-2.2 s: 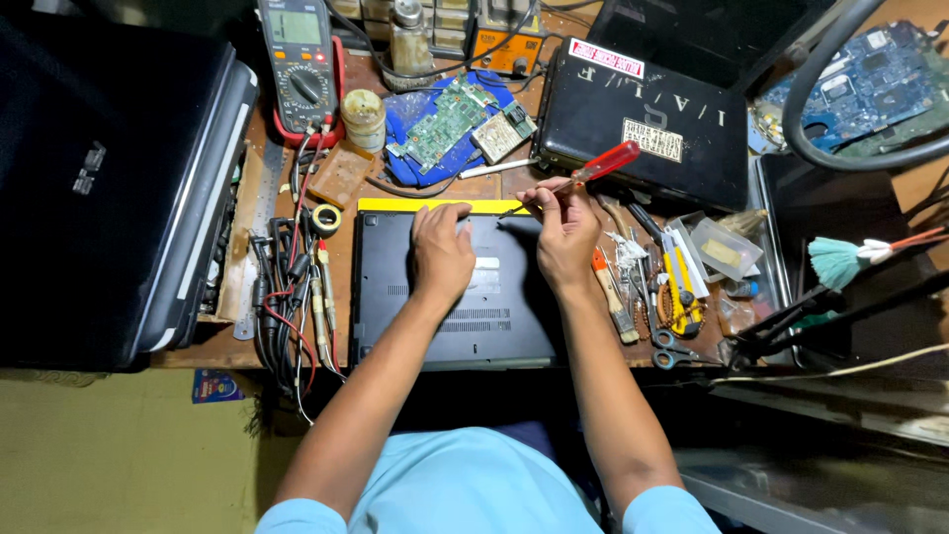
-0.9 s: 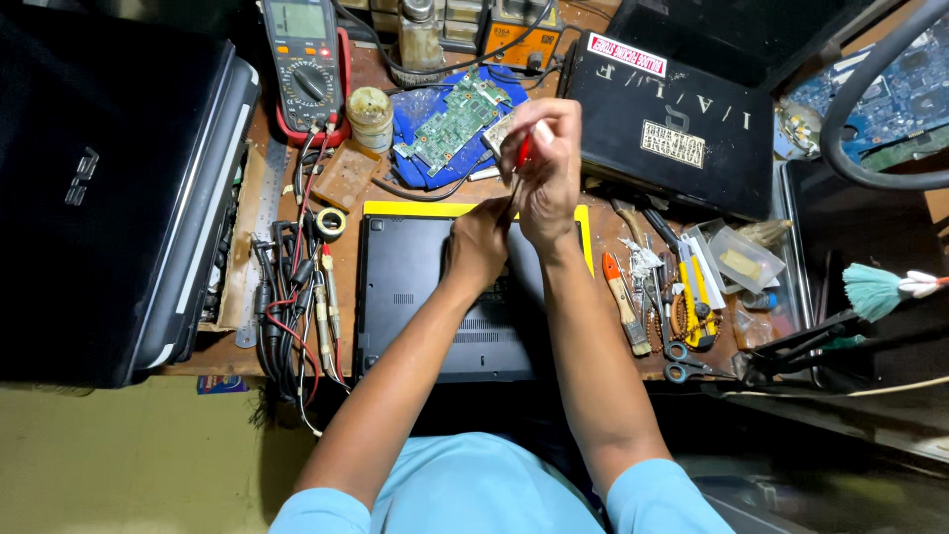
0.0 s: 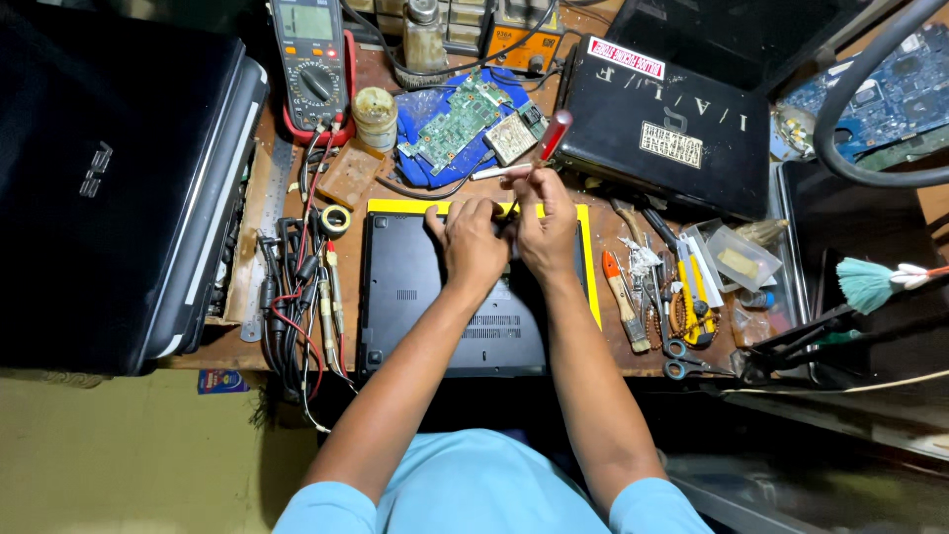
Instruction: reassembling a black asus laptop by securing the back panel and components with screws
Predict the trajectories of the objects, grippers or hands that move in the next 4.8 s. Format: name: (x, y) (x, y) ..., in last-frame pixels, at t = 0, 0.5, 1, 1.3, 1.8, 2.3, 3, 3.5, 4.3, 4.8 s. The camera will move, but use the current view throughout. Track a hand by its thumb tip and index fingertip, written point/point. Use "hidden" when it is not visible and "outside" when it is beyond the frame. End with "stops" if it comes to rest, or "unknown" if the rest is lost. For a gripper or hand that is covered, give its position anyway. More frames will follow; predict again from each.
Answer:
red-handled screwdriver: (540, 159) (542, 172) (545, 165) (556, 170) (609, 174) (543, 172) (466, 171) (475, 156) (469, 153) (470, 166)
left hand: (512, 230)/(495, 218) (519, 226)/(500, 220) (515, 229)/(498, 220) (513, 229)/(500, 218) (500, 205)/(496, 205) (427, 215)/(439, 201) (453, 213)/(465, 200) (461, 202)/(466, 201) (452, 199)/(461, 201) (446, 237)/(429, 211)
right hand: (518, 180)/(511, 172) (515, 187)/(513, 182) (516, 190)/(517, 177) (530, 188)/(524, 173) (571, 179)/(579, 164) (505, 187)/(507, 181) (446, 189)/(456, 188) (489, 124)/(466, 155) (456, 159)/(446, 148) (454, 182)/(435, 157)

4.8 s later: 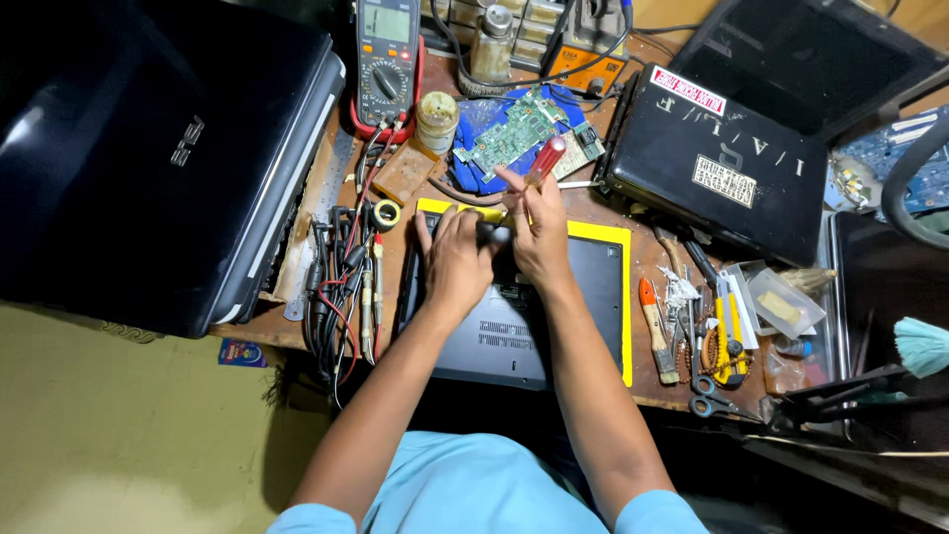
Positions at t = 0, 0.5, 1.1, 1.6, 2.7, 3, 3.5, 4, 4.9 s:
red-handled screwdriver: (532, 179) (521, 180) (538, 182) (565, 180) (519, 173) (526, 171) (476, 163) (433, 163) (417, 152)
left hand: (493, 244)/(481, 217) (490, 248)/(473, 219) (492, 246)/(473, 220) (489, 243)/(473, 218) (425, 233)/(430, 197) (417, 236)/(416, 197) (417, 233)/(411, 194) (430, 205)/(427, 198) (432, 189)/(436, 188)
right hand: (513, 193)/(500, 167) (503, 196)/(499, 197) (516, 198)/(510, 202) (533, 196)/(525, 184) (487, 188)/(483, 183) (490, 187)/(486, 183) (446, 180)/(443, 175) (418, 186)/(424, 181) (422, 110)/(387, 151)

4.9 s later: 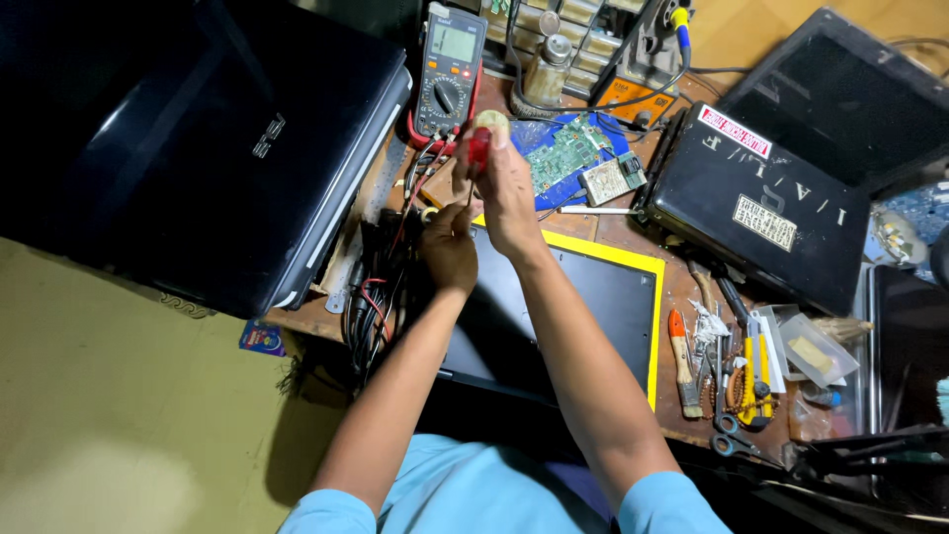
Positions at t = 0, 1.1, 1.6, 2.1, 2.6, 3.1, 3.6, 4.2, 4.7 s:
red-handled screwdriver: (474, 168) (479, 173) (484, 174) (477, 170) (485, 177) (570, 191) (589, 236) (584, 244) (521, 249)
left hand: (478, 203)/(482, 203) (464, 198)/(469, 204) (470, 199)/(473, 196) (473, 202)/(471, 201) (473, 200)/(469, 201) (482, 228)/(477, 221) (493, 255)/(504, 249) (436, 298)/(439, 266) (441, 297)/(448, 270)
right hand: (495, 131)/(455, 165) (459, 186)/(460, 190) (457, 189)/(460, 196) (459, 190)/(460, 193) (463, 196)/(468, 200) (539, 196)/(530, 185) (556, 239)/(557, 232) (560, 245)/(560, 243) (491, 261)/(489, 260)

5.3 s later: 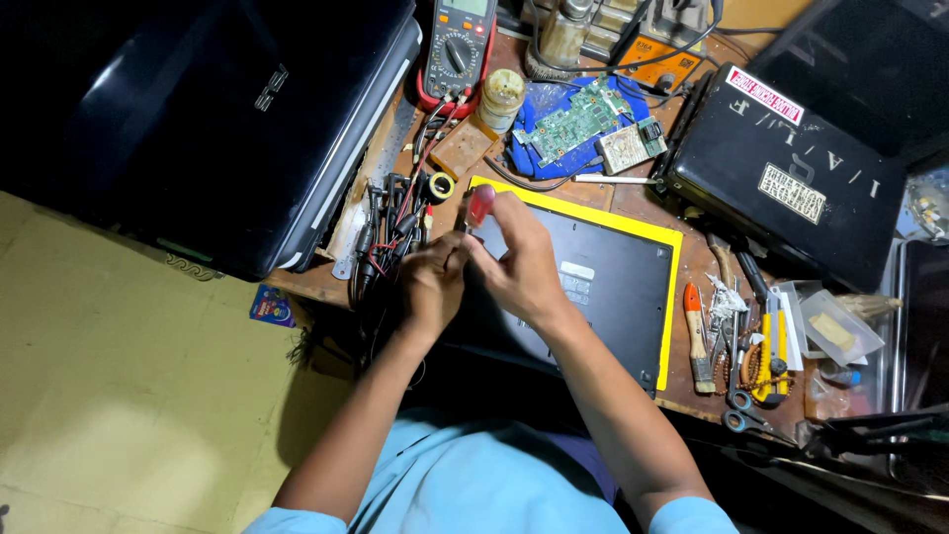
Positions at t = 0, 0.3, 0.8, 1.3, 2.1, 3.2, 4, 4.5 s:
red-handled screwdriver: (472, 223) (475, 224) (476, 212) (487, 226) (479, 212) (530, 206) (571, 240) (486, 286)
left hand: (473, 243)/(473, 244) (473, 246)/(473, 247) (476, 240)/(480, 242) (485, 239)/(482, 241) (467, 240)/(471, 241) (453, 246)/(460, 238) (467, 282)/(490, 274) (422, 316)/(443, 300)
right hand: (456, 233)/(470, 220) (497, 193)/(465, 206) (506, 169)/(455, 192) (458, 239)/(464, 220) (469, 227)/(461, 231) (501, 223)/(490, 217) (538, 255)/(534, 247) (454, 307)/(451, 305)

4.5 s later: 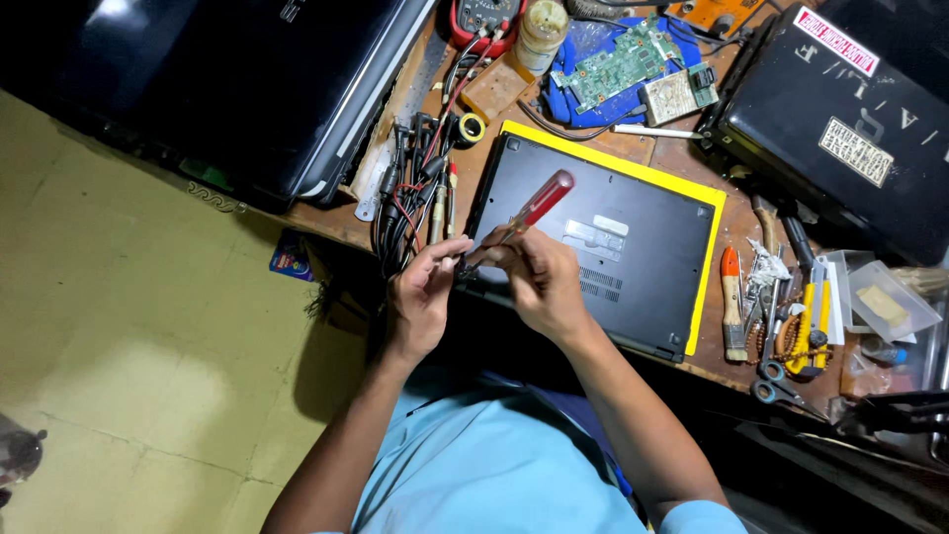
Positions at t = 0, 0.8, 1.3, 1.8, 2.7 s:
red-handled screwdriver: (517, 225) (498, 250) (476, 252) (494, 267) (476, 244)
left hand: (447, 257)/(470, 242) (471, 271)/(463, 289) (473, 271)/(482, 280) (458, 282)/(464, 298) (476, 267)/(475, 268)
right hand: (483, 246)/(480, 244) (513, 251)/(477, 249) (502, 233)/(462, 242) (495, 238)/(487, 296) (463, 265)/(458, 264)

